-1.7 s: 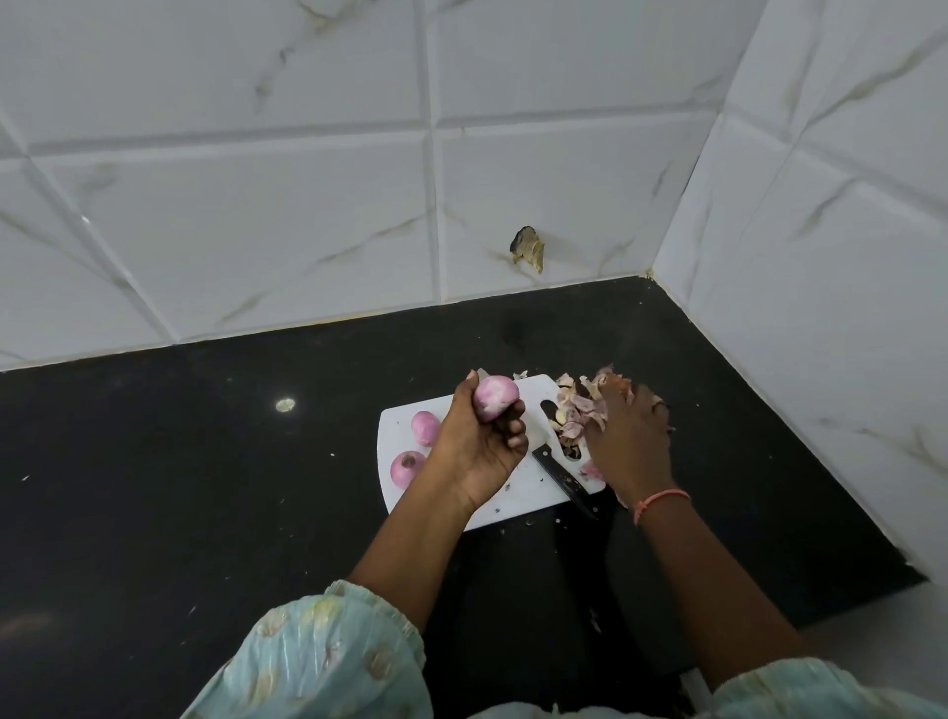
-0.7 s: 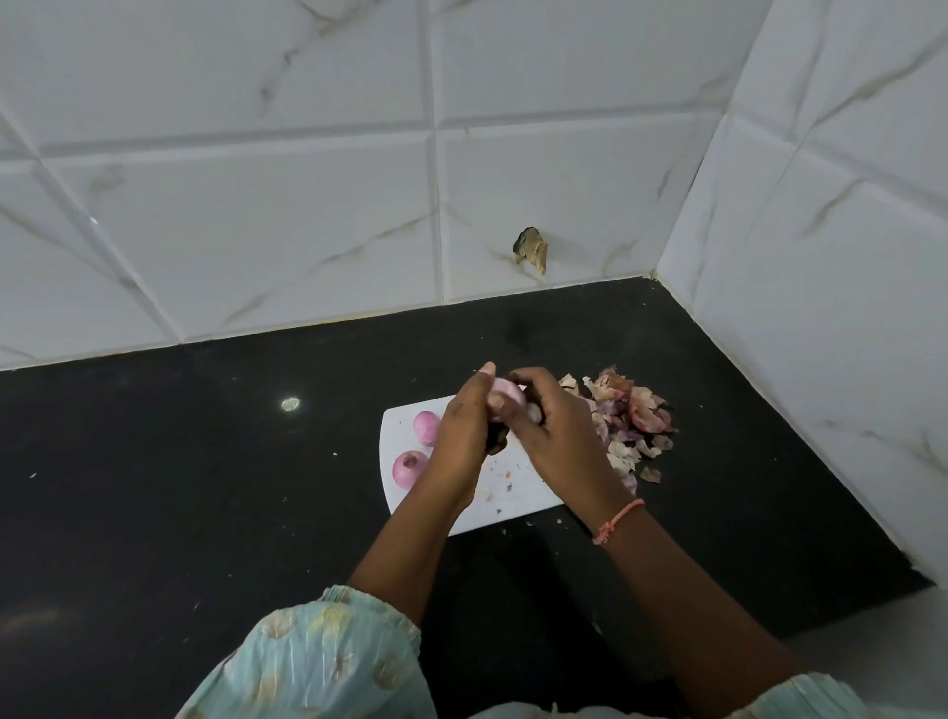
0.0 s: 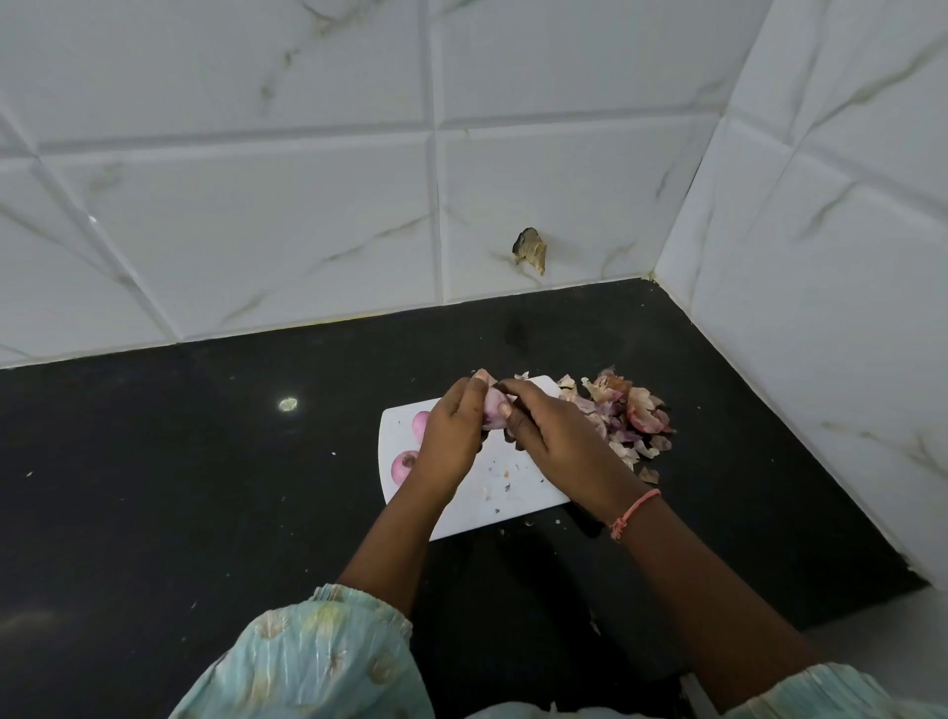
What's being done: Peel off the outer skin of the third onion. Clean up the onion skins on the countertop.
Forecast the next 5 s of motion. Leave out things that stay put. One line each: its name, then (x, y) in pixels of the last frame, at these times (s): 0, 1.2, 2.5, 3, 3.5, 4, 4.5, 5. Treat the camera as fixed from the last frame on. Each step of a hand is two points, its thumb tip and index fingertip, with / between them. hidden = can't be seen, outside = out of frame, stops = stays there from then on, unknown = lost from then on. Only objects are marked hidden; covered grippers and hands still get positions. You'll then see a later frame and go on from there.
pale pink onion: (493, 405) (488, 397) (503, 396) (490, 423) (500, 444) stops
black-handled kitchen knife: (550, 462) (550, 462) (550, 462) (529, 433) (559, 402) (520, 451) (516, 450) (553, 431)
left hand: (482, 375)/(506, 406) (472, 363)/(504, 377) (484, 365)/(521, 388) (486, 397)/(483, 408) (508, 444)/(489, 419) (502, 463)/(489, 434) stops
right hand: (504, 403)/(497, 379) (587, 418)/(593, 399) (544, 386)/(533, 391) (543, 464)/(554, 437) (566, 442)/(576, 427) (536, 463)/(533, 497) (531, 467)/(541, 495) (575, 455)/(582, 461)

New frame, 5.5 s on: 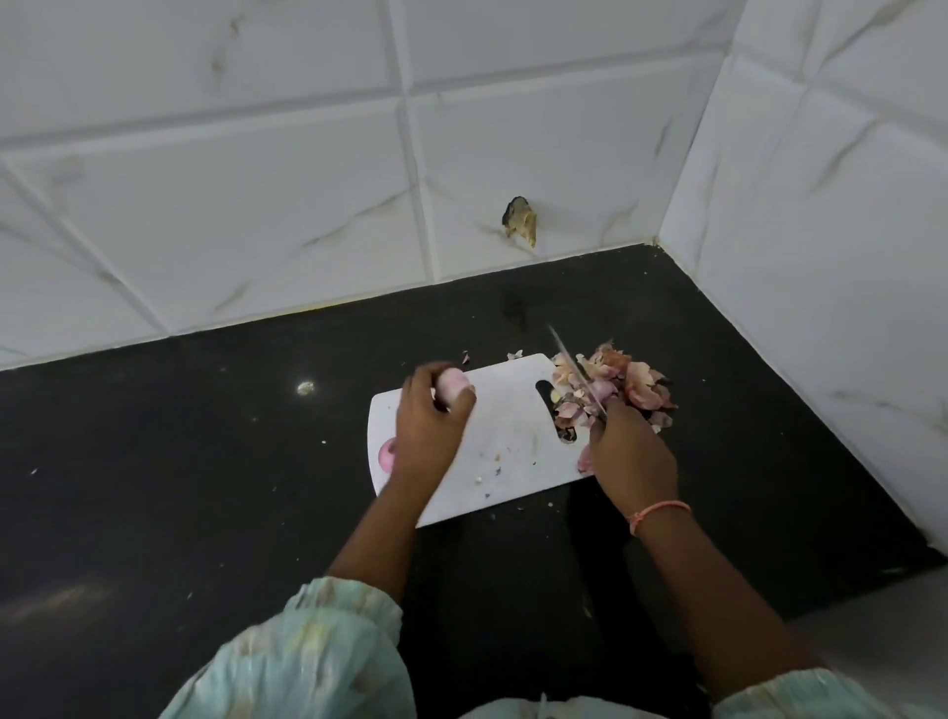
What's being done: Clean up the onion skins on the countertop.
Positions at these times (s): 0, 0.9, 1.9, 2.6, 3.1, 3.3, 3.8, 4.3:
pale pink onion: (452, 387) hidden hidden (388, 422) stops
black-handled kitchen knife: (584, 383) (548, 416) (548, 416) (548, 416) (523, 405) (522, 407) (512, 413) (498, 427)
left hand: (462, 390)/(453, 369) (418, 410)/(416, 383) (429, 420)/(429, 406) (551, 428)/(562, 391) (559, 438)/(562, 398) (557, 441)/(562, 404) (527, 431)/(537, 442) (515, 448)/(526, 462)
right hand: (599, 415)/(603, 404) (443, 417)/(439, 386) (496, 493)/(527, 442) (499, 537)/(503, 486) (635, 484)/(629, 470) (681, 451)/(665, 450) (629, 478)/(614, 451) (543, 533)/(531, 495)

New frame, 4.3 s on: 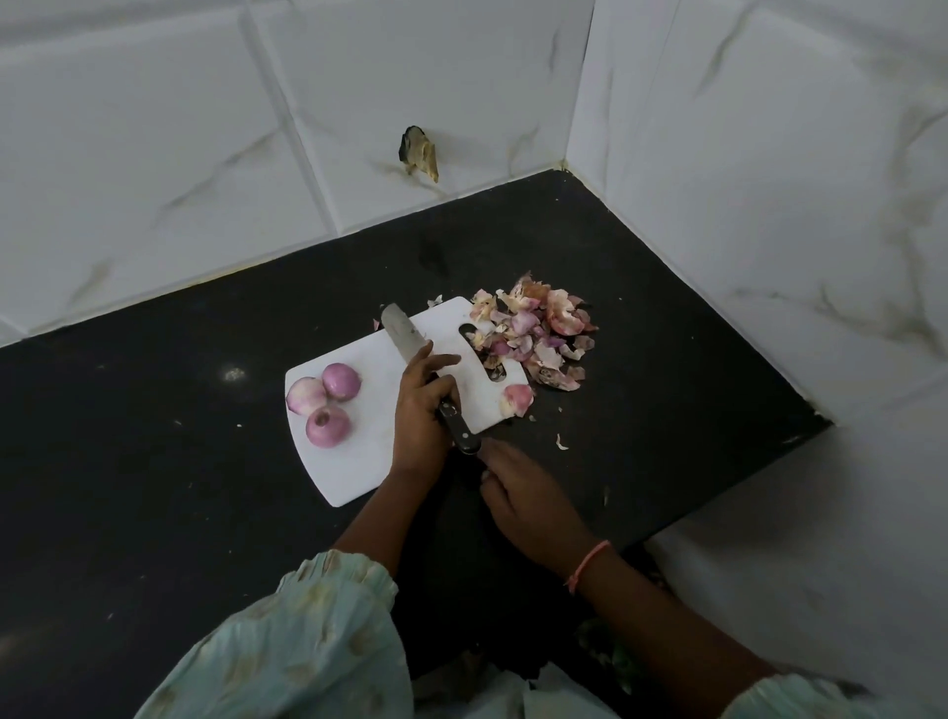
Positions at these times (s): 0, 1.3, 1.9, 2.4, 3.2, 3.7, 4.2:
black-handled kitchen knife: (430, 378) (433, 381) (450, 393) (454, 397) (434, 389) (447, 331) (472, 340)
pile of onion skins: (532, 332) (538, 319) (577, 308) (564, 307) stops
left hand: (446, 395)/(457, 408) (431, 421)/(460, 411) (449, 423)/(470, 419) (461, 393)/(450, 381) (453, 392)/(429, 369) (440, 369)/(410, 354) (447, 376)/(438, 396)
right hand: (482, 472)/(467, 438) (520, 368)/(517, 346) (512, 320)/(513, 301) (437, 364)/(414, 334) (421, 347)/(437, 362) (434, 335)/(435, 335) (507, 249)/(500, 251)

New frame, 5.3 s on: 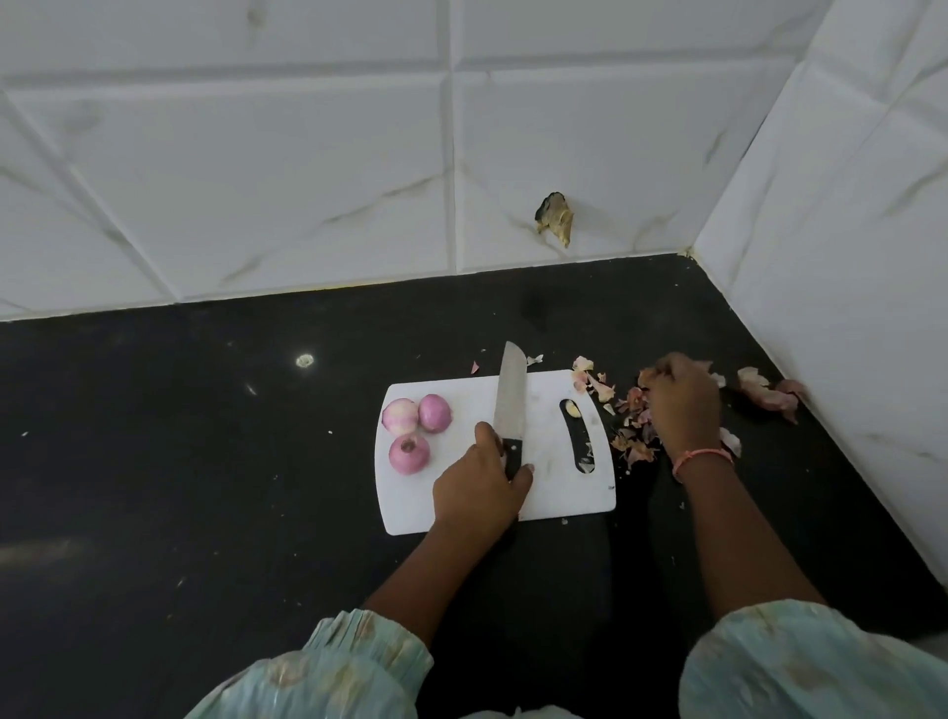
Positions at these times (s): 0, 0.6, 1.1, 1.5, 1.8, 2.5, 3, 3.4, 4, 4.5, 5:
black-handled kitchen knife: (511, 420) (512, 450) (514, 451) (493, 462) (491, 458) (460, 450) (431, 450) (430, 451) (429, 450) (424, 440) (424, 440)
white plastic cutting board: (492, 449) (492, 449) (492, 449) (492, 449) (492, 449) (457, 461) (422, 460) stops
left hand: (526, 457)/(496, 444) (518, 430)/(515, 401) (525, 466)/(514, 423) (510, 463)/(500, 421) (509, 461)/(497, 421) (477, 457)/(469, 416) (446, 455)/(442, 418) (446, 455)/(441, 418) (445, 455)/(442, 418) (542, 413)/(534, 375) (650, 389)/(637, 366)
right hand: (663, 370)/(653, 373) (484, 376)/(459, 365) (548, 359)/(527, 350) (527, 375)/(511, 357) (597, 382)/(593, 377) (542, 420)/(570, 427) (494, 425)/(502, 397) (526, 451)/(529, 409) (567, 496)/(614, 419) (765, 424)/(790, 409) (712, 392)/(703, 377)

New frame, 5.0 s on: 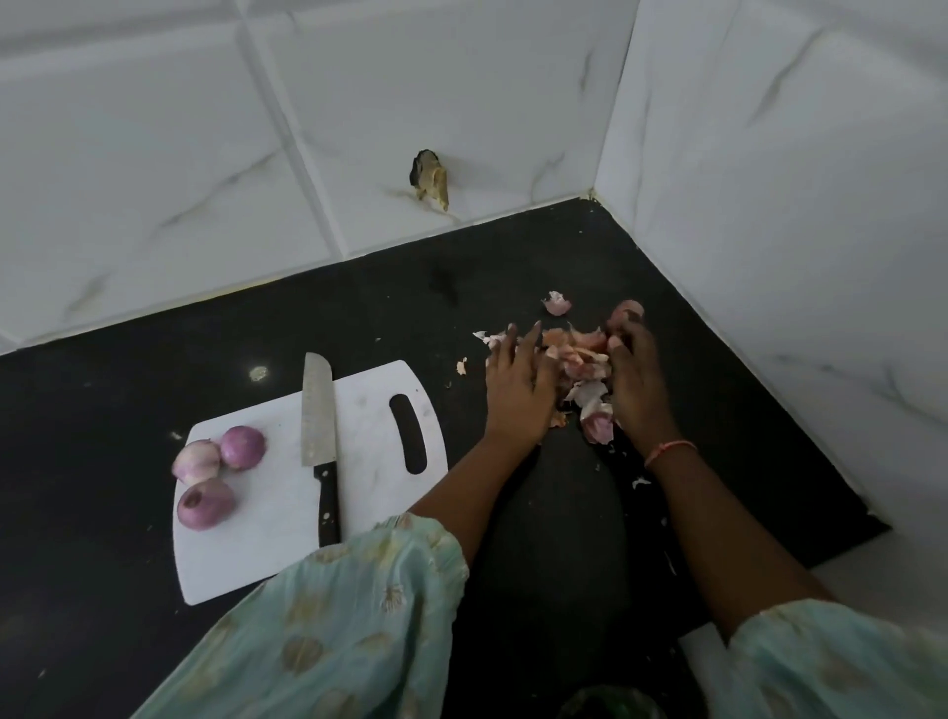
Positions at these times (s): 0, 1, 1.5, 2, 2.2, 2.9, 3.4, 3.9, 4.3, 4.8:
pile of onion skins: (582, 366) (717, 459) outside outside outside hidden hidden hidden hidden hidden
left hand: (545, 351)/(537, 328) (700, 416)/(707, 394) outside outside outside outside outside (661, 520)/(671, 485) (473, 376)/(451, 342) (539, 350)/(540, 327)
right hand: (612, 342)/(603, 327) (726, 424)/(718, 402) outside outside outside outside outside (637, 613)/(702, 564) (528, 440)/(589, 392) (580, 372)/(595, 321)

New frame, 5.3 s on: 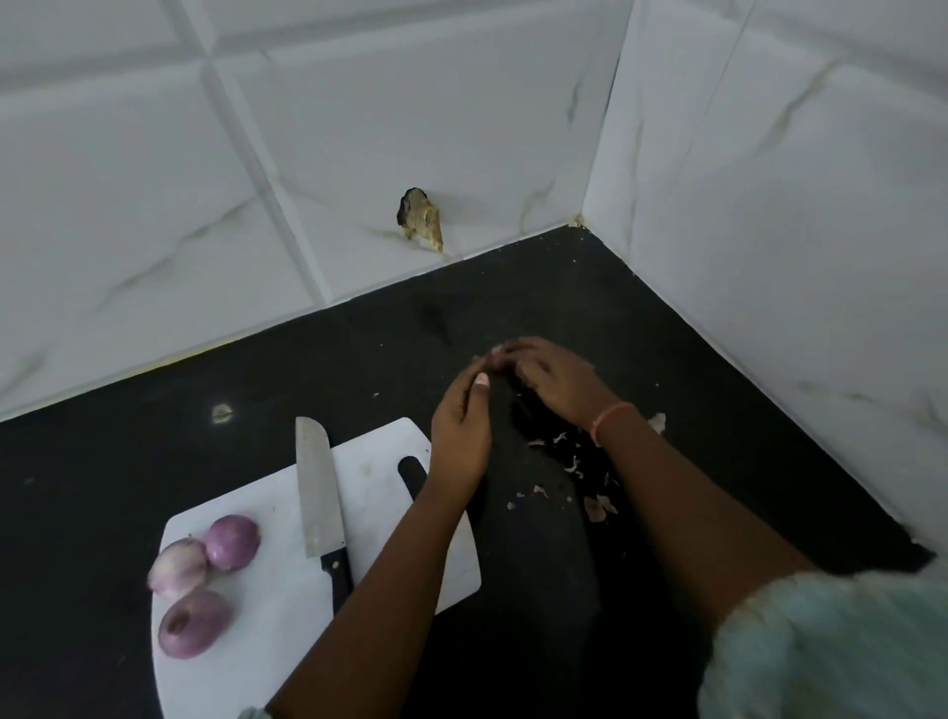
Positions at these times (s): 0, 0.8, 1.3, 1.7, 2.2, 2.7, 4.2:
small onion skin scraps: (557, 437) (570, 477) (572, 474) (572, 495) (539, 459) (565, 507) outside
left hand: (480, 381)/(486, 360) (473, 433)/(475, 391) (553, 374)/(552, 349) (522, 430)/(560, 409) (494, 448)/(511, 406) (547, 490)/(564, 446) outside
right hand: (522, 363)/(501, 368) (689, 416)/(710, 389) (633, 438)/(660, 398) (611, 514)/(669, 453) (527, 456)/(539, 404) (578, 532)/(571, 487) outside

